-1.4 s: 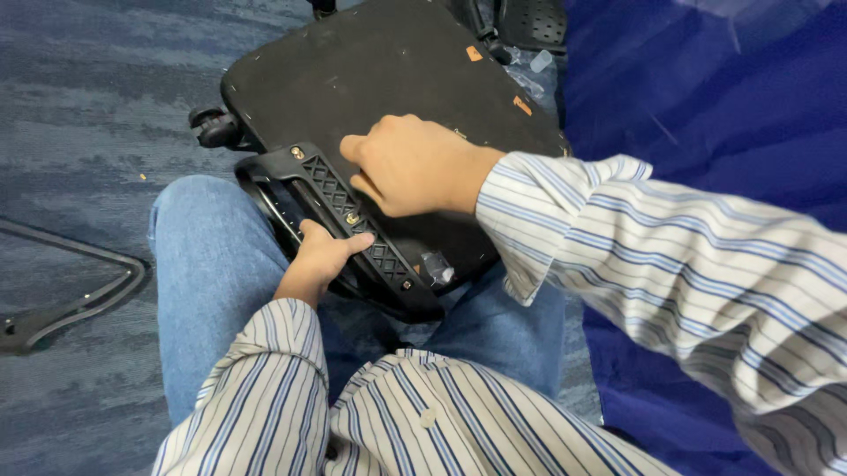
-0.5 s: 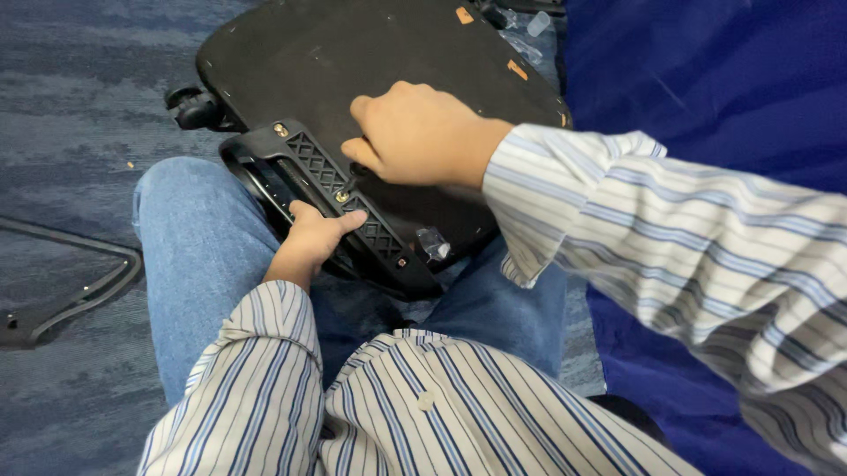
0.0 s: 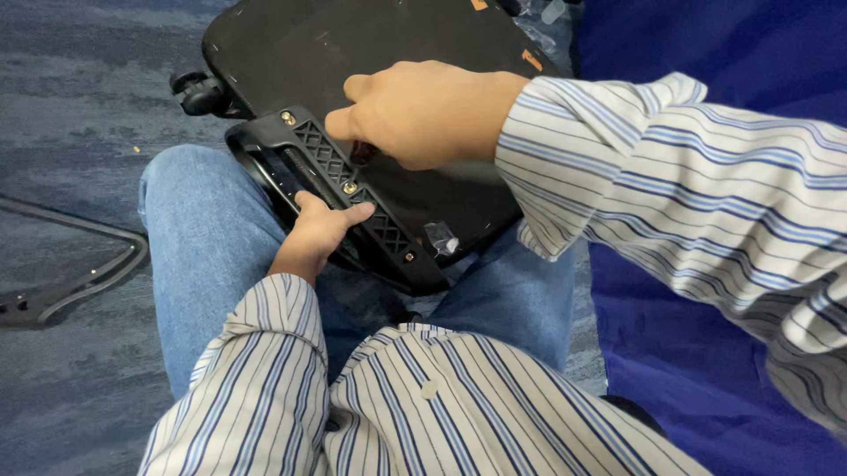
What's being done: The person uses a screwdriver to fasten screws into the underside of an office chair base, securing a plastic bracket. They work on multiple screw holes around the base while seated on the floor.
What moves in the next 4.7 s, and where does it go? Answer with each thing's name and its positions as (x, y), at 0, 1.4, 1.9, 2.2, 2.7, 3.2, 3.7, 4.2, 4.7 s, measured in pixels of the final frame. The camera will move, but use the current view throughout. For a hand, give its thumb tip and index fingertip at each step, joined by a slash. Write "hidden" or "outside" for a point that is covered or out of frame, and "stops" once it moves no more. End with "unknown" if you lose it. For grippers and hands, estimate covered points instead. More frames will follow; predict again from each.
red and black screwdriver: (360, 155) hidden hidden (349, 171) (358, 160) (346, 171) (346, 173) (345, 174) (352, 170)
left hand: (368, 208)/(311, 198) (367, 209)/(311, 197) (359, 196)/(297, 208) (358, 200)/(299, 205) (358, 200)/(295, 207) (358, 200)/(305, 204) stops
right hand: (399, 149)/(355, 139) (345, 177)/(350, 153) (357, 173)/(333, 146) (371, 178)/(361, 154) (367, 158)/(374, 131) (367, 174)/(360, 150) (352, 172)/(353, 124) (385, 178)/(365, 154) (321, 158)/(359, 146)

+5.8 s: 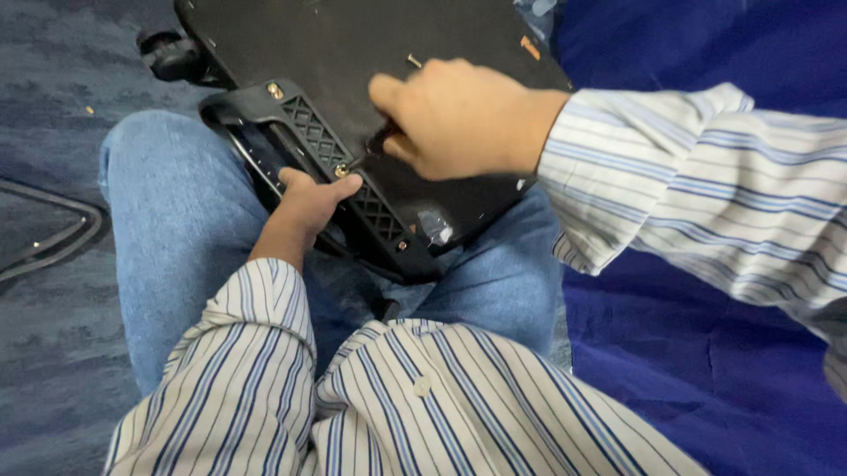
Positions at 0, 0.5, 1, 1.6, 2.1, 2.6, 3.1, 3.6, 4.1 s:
red and black screwdriver: (379, 140) (359, 135) (365, 122) (348, 129) (423, 150) (482, 171) (526, 178) (565, 136) (496, 177)
black office chair seat: (376, 75) (376, 75) (376, 75) (376, 75) (370, 65) (414, 73) (429, 55) (427, 56) (400, 43)
black plastic armrest bracket: (332, 178) (332, 178) (332, 178) (332, 178) (328, 171) (426, 201) (433, 192) (488, 175) (516, 137)
left hand: (355, 181)/(290, 176) (359, 179)/(282, 167) (357, 178)/(291, 174) (357, 180)/(299, 168) (349, 174)/(295, 171) (380, 213)/(372, 220) (279, 179)/(263, 148) (352, 228)/(332, 193) (377, 208)/(384, 151)
right hand: (396, 147)/(403, 111) (372, 142)/(375, 115) (394, 132)/(365, 82) (335, 131)/(366, 116) (448, 136)/(458, 154) (508, 186)/(504, 189) (543, 195)/(539, 194) (581, 149)/(582, 146) (505, 188)/(522, 171)

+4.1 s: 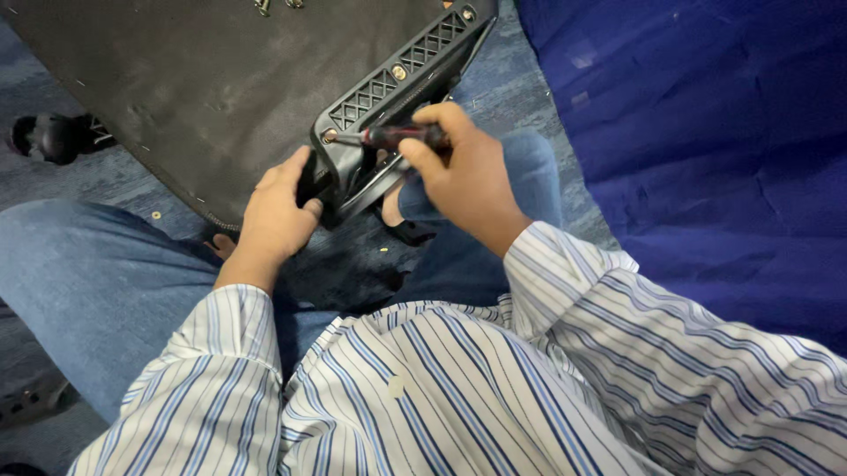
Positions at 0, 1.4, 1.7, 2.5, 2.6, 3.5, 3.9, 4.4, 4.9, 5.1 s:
red and black screwdriver: (393, 136) (337, 110) (316, 122) hidden hidden (323, 97) (321, 106) hidden hidden hidden
black office chair seat: (245, 33) outside stops
left hand: (317, 206)/(303, 148) (307, 207)/(321, 148) (306, 211)/(322, 151) (310, 215)/(322, 164) (310, 217)/(323, 168) (310, 215)/(326, 173) (308, 218)/(324, 173) (350, 126)/(337, 117) (345, 118)/(348, 111) (344, 110)/(345, 98)
right hand: (405, 145)/(419, 120) (347, 117)/(334, 74) (324, 131)/(308, 105) (324, 171)/(294, 137) (323, 163)/(291, 125) (345, 111)/(318, 86) (314, 109)/(314, 70) (302, 107)/(315, 86) (325, 100)/(343, 89) (332, 114)/(333, 77)

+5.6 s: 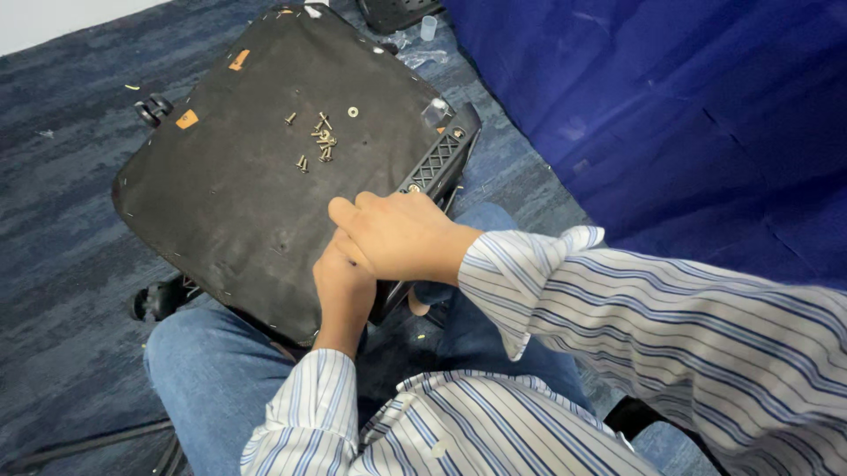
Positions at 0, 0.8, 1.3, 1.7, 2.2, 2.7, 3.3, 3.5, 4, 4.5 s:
left hand: (367, 239)/(362, 227) (361, 248)/(354, 243) (357, 247)/(357, 237) (355, 244)/(351, 226) (363, 244)/(356, 235) (369, 244)/(365, 234) (365, 246)/(366, 233) (369, 244)/(367, 234) (374, 243)/(371, 232) (376, 240)/(365, 236)
right hand: (347, 241)/(354, 222) (356, 261)/(340, 245) (353, 258)/(331, 227) (337, 239)/(351, 219) (358, 253)/(345, 236) (368, 249)/(352, 235) (373, 258)/(352, 242) (367, 250)/(356, 238) (371, 256)/(355, 236) (378, 252)/(358, 239)

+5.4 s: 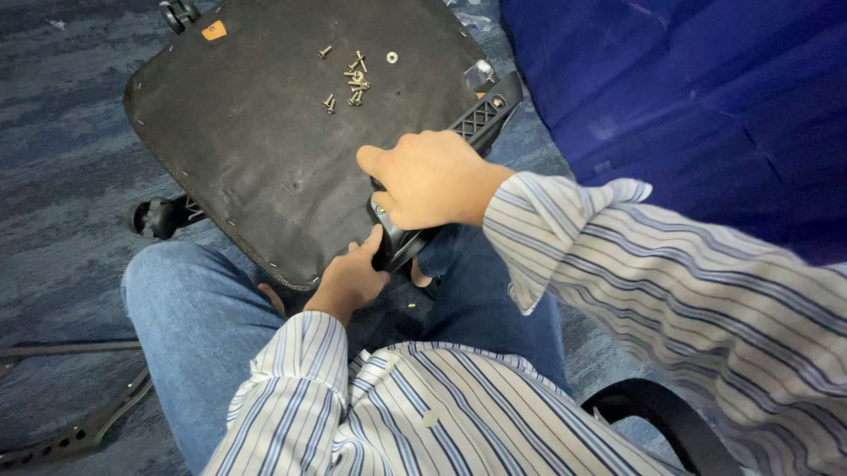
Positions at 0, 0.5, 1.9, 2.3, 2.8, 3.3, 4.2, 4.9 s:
red and black screwdriver: (379, 186) (397, 185) (375, 194) (378, 187) (375, 193) (382, 182) hidden (387, 195)
left hand: (383, 280)/(374, 225) (361, 271)/(359, 233) (358, 270)/(354, 237) (355, 269)/(352, 239) (357, 268)/(355, 240) (355, 267)/(354, 241) (384, 186)/(383, 174) (399, 201)/(393, 174)
right hand: (388, 200)/(391, 173) (391, 168)/(402, 149) (388, 192)/(376, 181) (408, 190)/(376, 165) (380, 196)/(364, 177) (380, 180)/(379, 152) (364, 195)/(379, 170) (392, 198)/(375, 180)

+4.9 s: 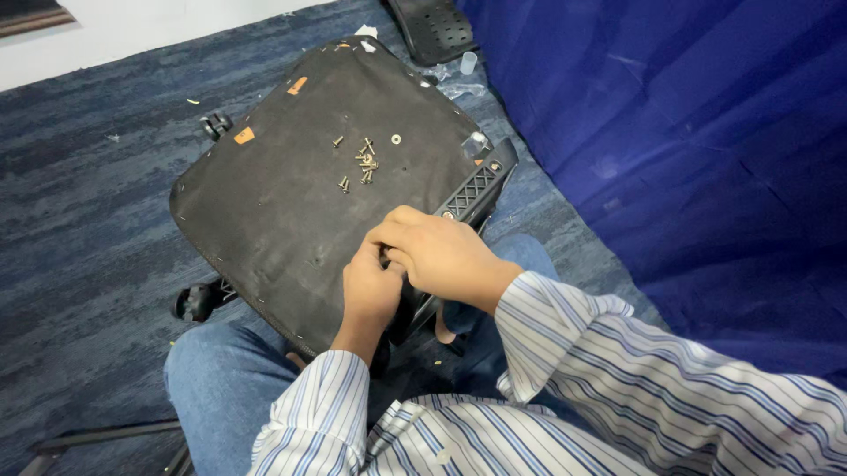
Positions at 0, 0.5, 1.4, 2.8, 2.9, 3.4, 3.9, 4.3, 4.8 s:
left hand: (399, 258)/(392, 234) (399, 262)/(397, 239) (393, 262)/(392, 243) (402, 254)/(385, 245) (399, 252)/(387, 245) (389, 263)/(384, 244) (394, 257)/(386, 244) (381, 257)/(374, 247) (390, 260)/(382, 247)
right hand: (389, 260)/(372, 245) (396, 265)/(381, 252) (387, 260)/(374, 255) (375, 262)/(380, 246) (378, 260)/(378, 240) (379, 257)/(365, 247) (375, 268)/(364, 258) (373, 268)/(357, 255) (366, 246)/(397, 233)

